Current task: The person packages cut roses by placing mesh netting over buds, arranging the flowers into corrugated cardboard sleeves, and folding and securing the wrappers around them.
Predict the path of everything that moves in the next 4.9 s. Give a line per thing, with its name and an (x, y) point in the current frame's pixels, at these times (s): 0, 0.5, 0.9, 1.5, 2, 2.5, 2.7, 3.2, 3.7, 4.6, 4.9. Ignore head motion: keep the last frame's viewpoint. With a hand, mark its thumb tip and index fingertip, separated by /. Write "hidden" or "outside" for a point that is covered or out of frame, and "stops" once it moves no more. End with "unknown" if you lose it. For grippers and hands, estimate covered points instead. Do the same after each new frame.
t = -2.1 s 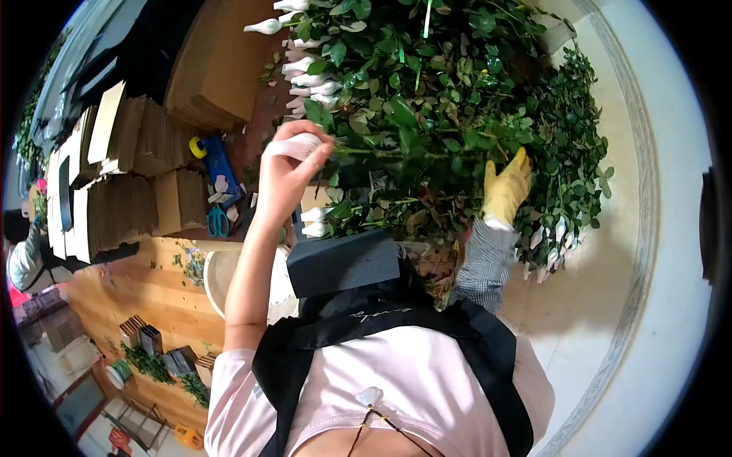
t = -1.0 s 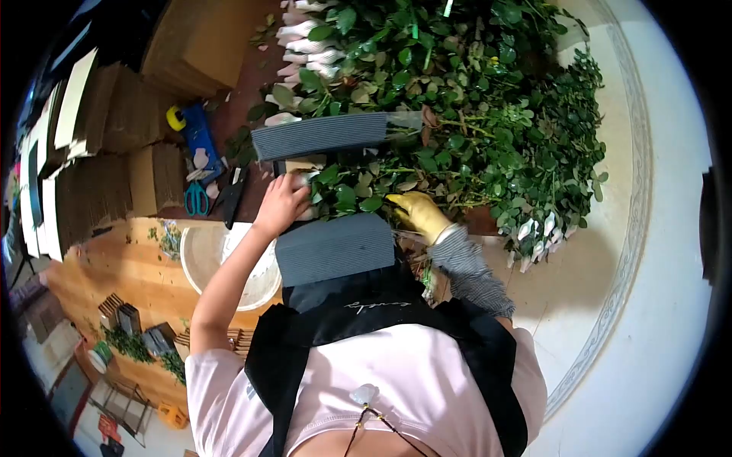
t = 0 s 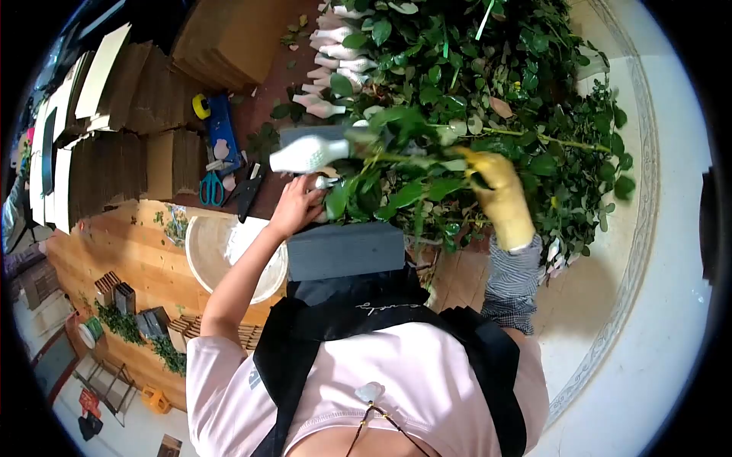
long-stemmed pink rose: (429, 162) (399, 184) (401, 181) (419, 191) (406, 186) hidden hidden hidden hidden hidden hidden
long-stemmed pink rose: hidden hidden hidden hidden hidden (445, 147) (486, 133) (395, 170) (390, 173) hidden hidden
left hand: (317, 208)/(323, 189) (321, 207)/(324, 179) (321, 204)/(324, 177) (321, 219)/(323, 195) (323, 206)/(327, 179) (324, 205)/(322, 174) (324, 205)/(323, 176) (322, 211)/(318, 185) (324, 206)/(326, 182) (263, 202)/(260, 207) (302, 207)/(293, 215)
right hand: (465, 174)/(455, 153) (418, 188)/(415, 175) (413, 214)/(410, 207) (437, 198)/(436, 194) (418, 190)/(417, 190) (441, 151)/(442, 143) (488, 145)/(488, 135) (405, 179)/(403, 178) (402, 182)/(398, 175) (346, 213)/(350, 212) (340, 215)/(346, 212)

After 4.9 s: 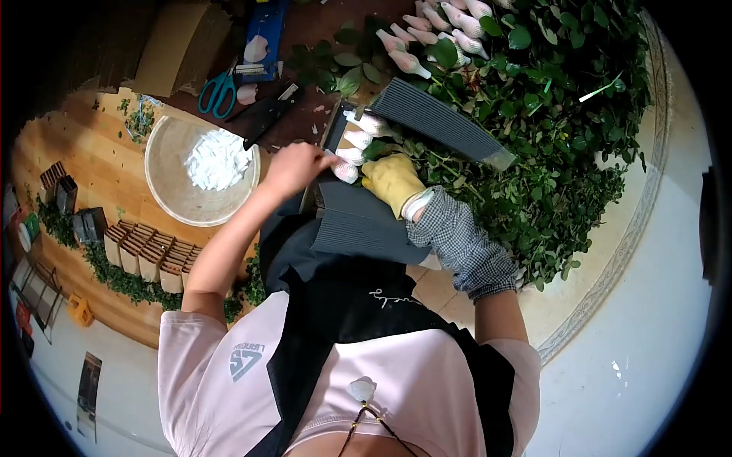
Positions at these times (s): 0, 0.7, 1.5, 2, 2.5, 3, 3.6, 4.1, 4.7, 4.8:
white mesh bud net: (358, 138) (358, 138) (366, 140) (298, 147) hidden hidden hidden hidden hidden hidden
white mesh bud net: (369, 123) (369, 123) (369, 123) (369, 123) (319, 113) hidden hidden hidden hidden hidden
left hand: (334, 158)/(315, 161) (348, 157)/(332, 153) (361, 141)/(349, 140) (292, 135)/(283, 137) (313, 114)/(311, 119) (367, 125)/(364, 131) (197, 182)/(177, 177) (348, 180)/(341, 170) (349, 168)/(353, 158) (353, 165)/(357, 157)
right hand: (366, 180)/(372, 177) (364, 169)/(378, 161) (381, 155)/(391, 148) (388, 157)/(394, 147) (397, 139)/(400, 137) (383, 148)/(384, 130) (403, 153)/(408, 138) (359, 160)/(376, 148) (381, 148)/(388, 145) (377, 147)/(384, 142)

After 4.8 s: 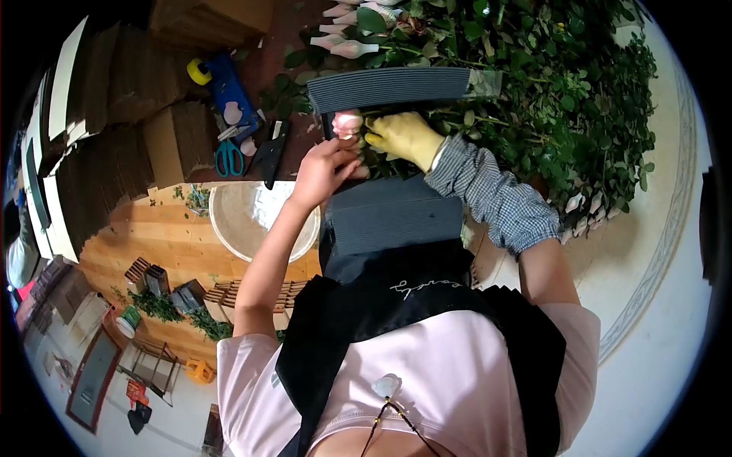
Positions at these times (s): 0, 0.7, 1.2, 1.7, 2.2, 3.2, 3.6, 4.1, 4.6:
black corrugated sheet: hidden hidden hidden hidden hidden (454, 71) (485, 56) (386, 91) (387, 84)
left hand: (353, 162)/(353, 154) (356, 137)/(341, 125) (315, 138)/(312, 132) (367, 155)/(364, 148) (369, 152)/(367, 155) (382, 160)/(357, 115) (339, 149)/(346, 127) (350, 167)/(344, 177) (346, 170)/(326, 175)
right hand: (371, 136)/(379, 127) (373, 136)/(369, 120) (368, 140)/(372, 129) (364, 134)/(349, 91) unknown

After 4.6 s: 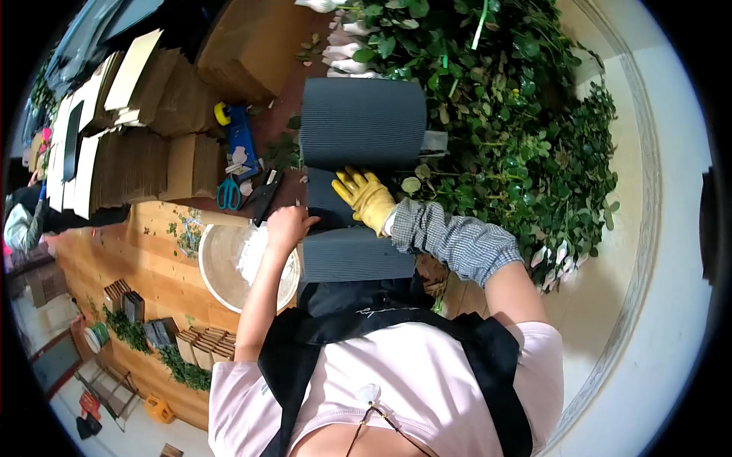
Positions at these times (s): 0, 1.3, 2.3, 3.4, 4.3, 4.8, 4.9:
small brown cardboard strip: hidden (186, 169) (329, 190) (340, 191) (332, 182) stops
long-stemmed pink rose: hidden hidden hidden (497, 121) (423, 220) stops
left hand: (321, 215)/(305, 218) (191, 182)/(189, 172) (342, 208)/(334, 203) (345, 216)/(338, 201) (337, 220)/(338, 210) (344, 227)/(345, 204) (345, 226)/(343, 207)
right hand: (356, 211)/(336, 179) (357, 215)/(337, 181) (348, 207)/(337, 179) (516, 129)/(515, 126) (438, 224)/(432, 220) (396, 132)/(389, 112) (385, 132)/(375, 128)

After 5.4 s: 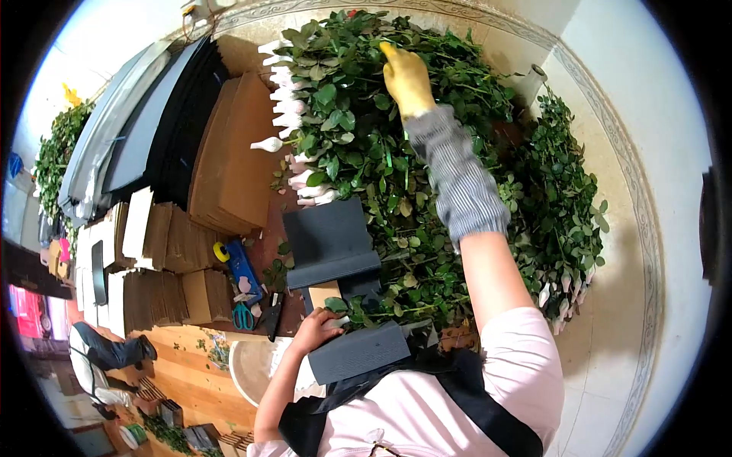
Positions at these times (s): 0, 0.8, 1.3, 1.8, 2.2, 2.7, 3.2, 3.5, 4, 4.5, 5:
long-stemmed pink rose: hidden (380, 150) (430, 125) (401, 287) (409, 292) hidden hidden hidden hidden hidden hidden
long-stemmed pink rose: hidden hidden hidden hidden (401, 245) (401, 245) (413, 276) (397, 283) (397, 287) (400, 286) hidden
left hand: (341, 331)/(335, 317) (341, 331)/(336, 316) (342, 330)/(336, 315) (340, 329)/(335, 312) (337, 326)/(336, 306) (336, 331)/(336, 306) (337, 332)/(335, 311) (335, 326)/(333, 311) (334, 320)/(330, 307) (335, 320)/(334, 310) (335, 322)/(326, 295)
right hand: (386, 72)/(381, 59) (385, 152)/(381, 123) (450, 157)/(453, 130) (417, 282)/(409, 278) (420, 290)/(417, 287) (405, 264)/(407, 242) (427, 280)/(413, 269) (411, 290)/(402, 281) (408, 291)/(402, 281) (405, 295)/(402, 282) (416, 261)/(413, 237)

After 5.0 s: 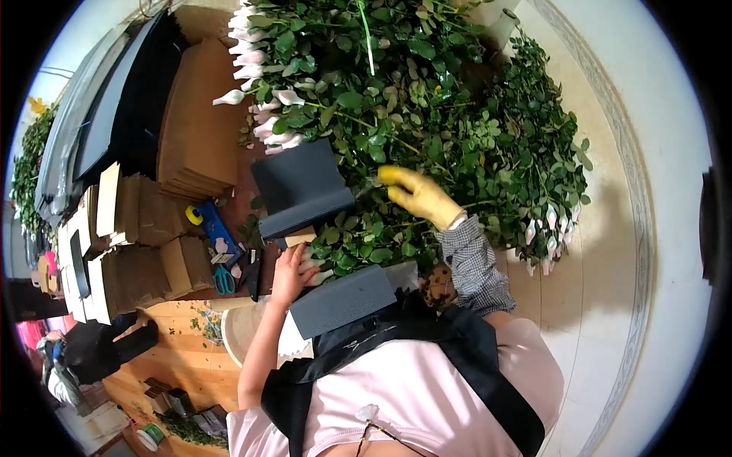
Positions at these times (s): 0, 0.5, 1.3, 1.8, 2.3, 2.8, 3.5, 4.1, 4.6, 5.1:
long-stemmed pink rose: (377, 130) (373, 139) (388, 220) hidden hidden hidden hidden hidden hidden hidden
long-stemmed pink rose: hidden hidden hidden (383, 104) (395, 120) (399, 122) (385, 208) (370, 221) hidden hidden
left hand: (315, 270)/(302, 243) (315, 270)/(300, 243) (316, 270)/(306, 246) (314, 269)/(304, 244) (315, 268)/(304, 245) (315, 268)/(303, 244) (314, 268)/(300, 247) (288, 275)/(278, 263) (309, 280)/(300, 284) (299, 281)/(288, 285)
right hand: (391, 194)/(385, 170) (424, 155)/(414, 143) (407, 212)/(401, 196) (461, 118)/(459, 108) (477, 148)/(477, 126) (452, 110)/(450, 110) (437, 195)/(428, 183) (403, 229)/(393, 208) (328, 274)/(337, 266) (335, 272)/(340, 265)

